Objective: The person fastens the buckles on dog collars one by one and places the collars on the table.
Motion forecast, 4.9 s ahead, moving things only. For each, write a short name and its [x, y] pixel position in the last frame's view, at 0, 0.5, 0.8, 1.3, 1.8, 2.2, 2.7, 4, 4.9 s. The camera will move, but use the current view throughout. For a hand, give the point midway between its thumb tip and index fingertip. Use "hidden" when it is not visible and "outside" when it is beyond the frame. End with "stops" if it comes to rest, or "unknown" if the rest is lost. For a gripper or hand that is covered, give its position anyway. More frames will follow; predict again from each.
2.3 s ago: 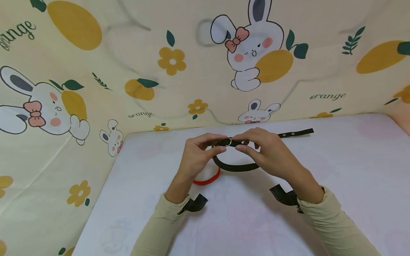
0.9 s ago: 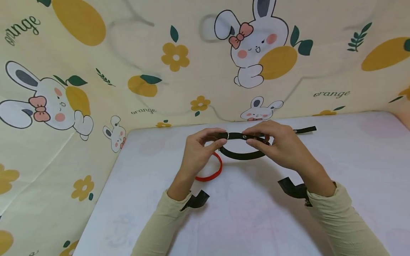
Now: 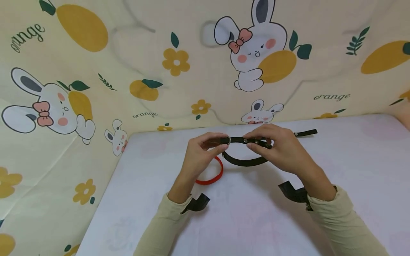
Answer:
black dog collar with metal buckle: [245, 151] [243, 154] [241, 157] [237, 154] [236, 154] [236, 153] [237, 153] [237, 152] [235, 150]
left hand: [232, 142] [235, 145] [234, 141] [232, 143] [231, 141] [230, 140] [232, 140] [230, 140] [220, 132]
right hand: [249, 143] [243, 147] [242, 149] [246, 144] [242, 141] stops

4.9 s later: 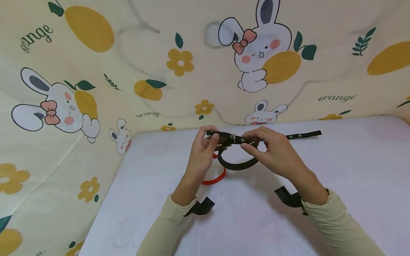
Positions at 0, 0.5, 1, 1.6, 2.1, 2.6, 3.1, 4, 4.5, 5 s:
left hand: [223, 133] [222, 133] [223, 131] [235, 141] [235, 141] [234, 141] [234, 140] [233, 141] [239, 145] [238, 144]
right hand: [245, 144] [247, 147] [248, 143] [249, 138] [248, 138] [247, 139] [252, 137] [249, 139] [246, 142] [248, 143]

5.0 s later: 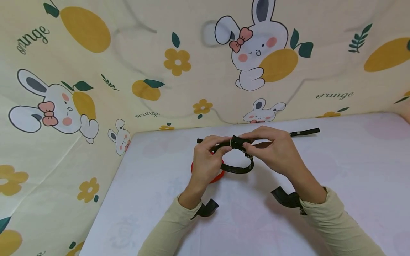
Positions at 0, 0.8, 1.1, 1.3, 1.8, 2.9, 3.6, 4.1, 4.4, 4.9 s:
black dog collar with metal buckle: [234, 155] [232, 156] [232, 157] [233, 152] [233, 144] [237, 145] [235, 144] [234, 145] [235, 145] [237, 150]
left hand: [236, 143] [237, 143] [237, 143] [239, 143] [222, 131] [220, 131] [221, 133] [218, 131] [221, 133] [225, 137]
right hand: [245, 142] [249, 145] [248, 146] [246, 144] [248, 139] [255, 132] [255, 130] [253, 131] [253, 131] [257, 146]

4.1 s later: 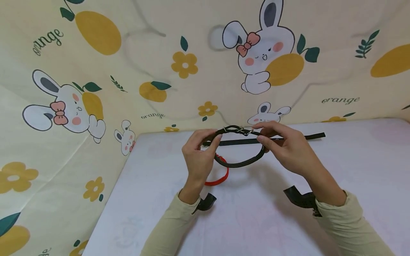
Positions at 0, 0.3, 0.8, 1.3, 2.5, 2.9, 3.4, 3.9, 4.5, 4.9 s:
black dog collar with metal buckle: [239, 147] [240, 148] [242, 152] [245, 152] [251, 158] [249, 163] [249, 168] [247, 170] stops
left hand: [224, 133] [226, 135] [230, 139] [233, 151] [241, 156] [241, 160] [241, 165] [239, 167] [234, 167] [206, 140]
right hand: [259, 133] [259, 134] [262, 149] [264, 148] [269, 157] [266, 160] [264, 168] [262, 170] [262, 168] [293, 137]

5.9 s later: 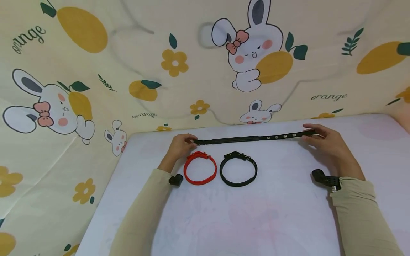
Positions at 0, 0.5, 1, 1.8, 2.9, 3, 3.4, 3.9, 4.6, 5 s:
black dog collar with metal buckle: [255, 138] [255, 139] [255, 140] [254, 146] [246, 158] [247, 158] [247, 151] [246, 151] [244, 147] [242, 150]
left hand: [201, 142] [200, 143] [198, 142] [199, 128] [216, 128] [218, 129] [229, 135] [236, 141] [232, 136] [236, 140]
right hand: [305, 131] [301, 132] [302, 130] [305, 121] [272, 130] [269, 131] [256, 137] [247, 144] [251, 139] [248, 142]

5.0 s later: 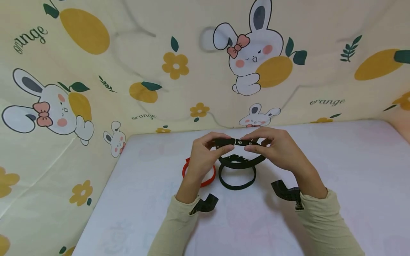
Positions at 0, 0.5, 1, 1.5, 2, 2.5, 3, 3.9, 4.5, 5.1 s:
left hand: [235, 142] [236, 142] [232, 139] [229, 135] [228, 134] [234, 136] [232, 135] [232, 136] [227, 132] [223, 130]
right hand: [247, 145] [245, 142] [247, 142] [241, 137] [239, 138] [240, 139] [240, 139] [241, 141] stops

